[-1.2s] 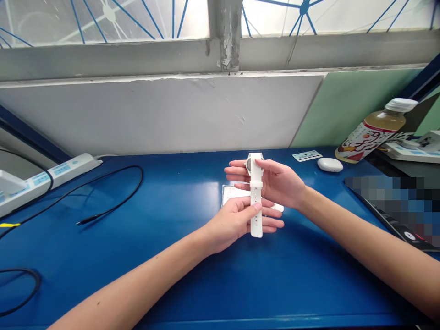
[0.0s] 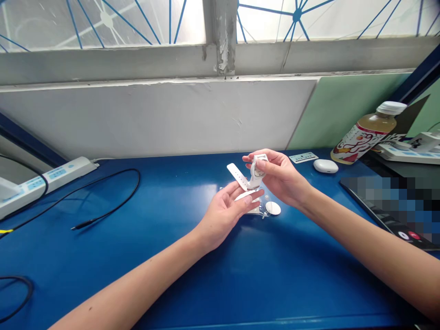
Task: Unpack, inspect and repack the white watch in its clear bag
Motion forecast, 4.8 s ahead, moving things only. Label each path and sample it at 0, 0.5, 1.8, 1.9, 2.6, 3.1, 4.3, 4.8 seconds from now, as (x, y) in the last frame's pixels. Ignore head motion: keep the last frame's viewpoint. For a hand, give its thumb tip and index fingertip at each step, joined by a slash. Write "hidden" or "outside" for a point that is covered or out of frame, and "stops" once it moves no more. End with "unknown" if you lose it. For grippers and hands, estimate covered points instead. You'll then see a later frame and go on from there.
white wristwatch: (254, 178) (250, 185) (260, 192) (261, 195) (271, 190) (271, 194) (258, 199) (256, 199)
left hand: (258, 195)/(258, 180) (264, 200)/(268, 203) (247, 201)/(255, 190) (249, 203)/(258, 194) (246, 212)/(243, 186) (246, 209)/(244, 189) (247, 211)/(245, 194) (248, 214)/(246, 195)
right hand: (255, 160)/(252, 157) (243, 171)/(242, 169) (268, 206)/(259, 185) (267, 206)/(259, 189) (278, 191)/(272, 187) (277, 195)/(269, 191) (273, 204)/(262, 200) (278, 202)/(268, 202)

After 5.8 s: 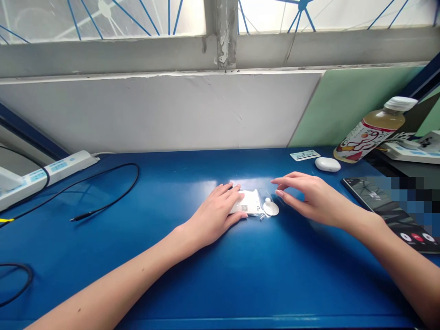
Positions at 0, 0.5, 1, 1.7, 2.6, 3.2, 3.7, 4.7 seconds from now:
white wristwatch: (247, 199) (247, 199) hidden hidden (261, 194) (258, 208) (265, 202) (266, 205)
clear plastic bag with white card and round tag: (246, 204) (248, 203) (248, 203) (250, 202) (258, 197) (258, 216) (267, 210) (266, 211)
left hand: (247, 216)/(246, 199) (245, 213)/(249, 193) (244, 213)/(248, 193) (246, 211)/(248, 192) (247, 201)/(263, 195) (257, 202)/(252, 198) (240, 195)/(237, 189) (254, 231)/(250, 189)
right hand: (280, 193)/(270, 187) (269, 210)/(256, 200) (264, 212)/(254, 202) (262, 218)/(251, 199) (275, 192)/(269, 190) (267, 190)/(262, 197) (271, 184)/(266, 187) (270, 219)/(262, 184)

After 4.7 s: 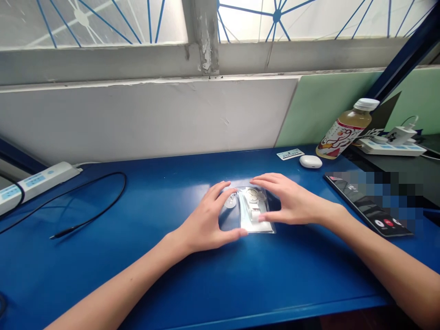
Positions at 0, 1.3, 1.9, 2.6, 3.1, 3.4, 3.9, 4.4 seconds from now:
white wristwatch: (254, 205) (243, 211) (243, 213) (241, 194) (241, 197) stops
clear plastic bag with white card and round tag: (255, 212) (244, 218) (244, 219) (238, 196) (239, 198) (240, 197) (241, 197) (241, 203)
left hand: (244, 232)/(239, 191) (245, 248)/(239, 194) (247, 245)/(238, 196) (228, 206)/(229, 189) (228, 209)/(231, 188) (228, 207)/(231, 189) (229, 202)/(227, 178) (232, 217)/(228, 189)
right hand: (259, 219)/(250, 186) (257, 244)/(242, 190) (257, 242)/(241, 192) (258, 202)/(249, 191) (256, 207)/(248, 189) (261, 198)/(248, 189) (257, 189)/(256, 185) (257, 208)/(249, 187)

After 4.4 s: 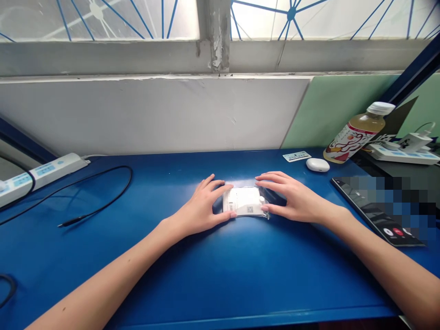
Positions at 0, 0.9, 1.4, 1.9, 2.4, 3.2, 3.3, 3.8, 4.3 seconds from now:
white wristwatch: (247, 197) (242, 201) (243, 201) (243, 201) (248, 202) (257, 205) (258, 206) (255, 189) (276, 163)
clear plastic bag with white card and round tag: (245, 203) (242, 206) (244, 207) (239, 205) (240, 206) (239, 208) (239, 208) (236, 200) (240, 203)
left hand: (235, 216)/(233, 188) (243, 219)/(238, 193) (241, 219)/(238, 193) (242, 220)/(236, 191) (245, 222)/(239, 199) (244, 222)/(240, 200) (245, 224)/(241, 200) (239, 213)/(234, 191) (240, 213)/(233, 187)
right hand: (261, 208)/(254, 187) (251, 207)/(246, 194) (264, 198)/(247, 195) (255, 210)/(244, 199) (253, 212)/(248, 205) (255, 215)/(249, 204) (254, 216)/(249, 207) (269, 188)/(260, 185) (295, 161)/(285, 159)

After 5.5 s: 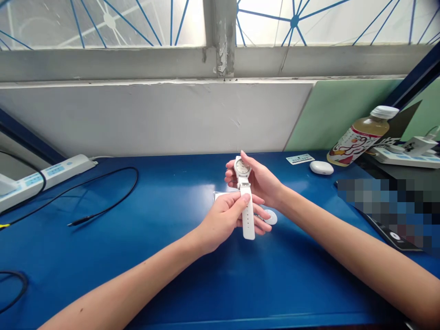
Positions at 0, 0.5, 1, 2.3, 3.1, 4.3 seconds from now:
white wristwatch: (245, 190) (246, 191) (244, 190) (254, 167) (241, 175) (245, 184)
left hand: (255, 192)/(265, 205) (254, 193)/(265, 209) (252, 197)/(264, 213) (253, 198)/(270, 205) (247, 190)/(252, 193) (259, 200)/(265, 213)
right hand: (239, 149)/(229, 166) (244, 159)/(225, 162) (248, 159)/(223, 168) (253, 154)/(242, 150) (240, 158)/(231, 161) (245, 157)/(222, 167)

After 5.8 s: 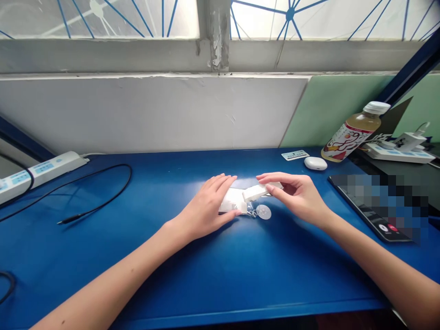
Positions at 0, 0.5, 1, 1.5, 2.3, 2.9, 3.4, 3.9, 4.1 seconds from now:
white wristwatch: (260, 191) (260, 189) (254, 195) (249, 196) (242, 198) stops
left hand: (242, 212)/(241, 180) (240, 208)/(239, 184) (238, 211)/(237, 188) (241, 212)/(241, 193) stops
right hand: (266, 186)/(259, 182) (266, 187)/(259, 186) (261, 194)/(263, 190) (260, 209)/(249, 179) (256, 208)/(248, 197) (256, 209)/(242, 201) (252, 214)/(243, 205) (256, 202)/(247, 203) (265, 192)/(248, 185)

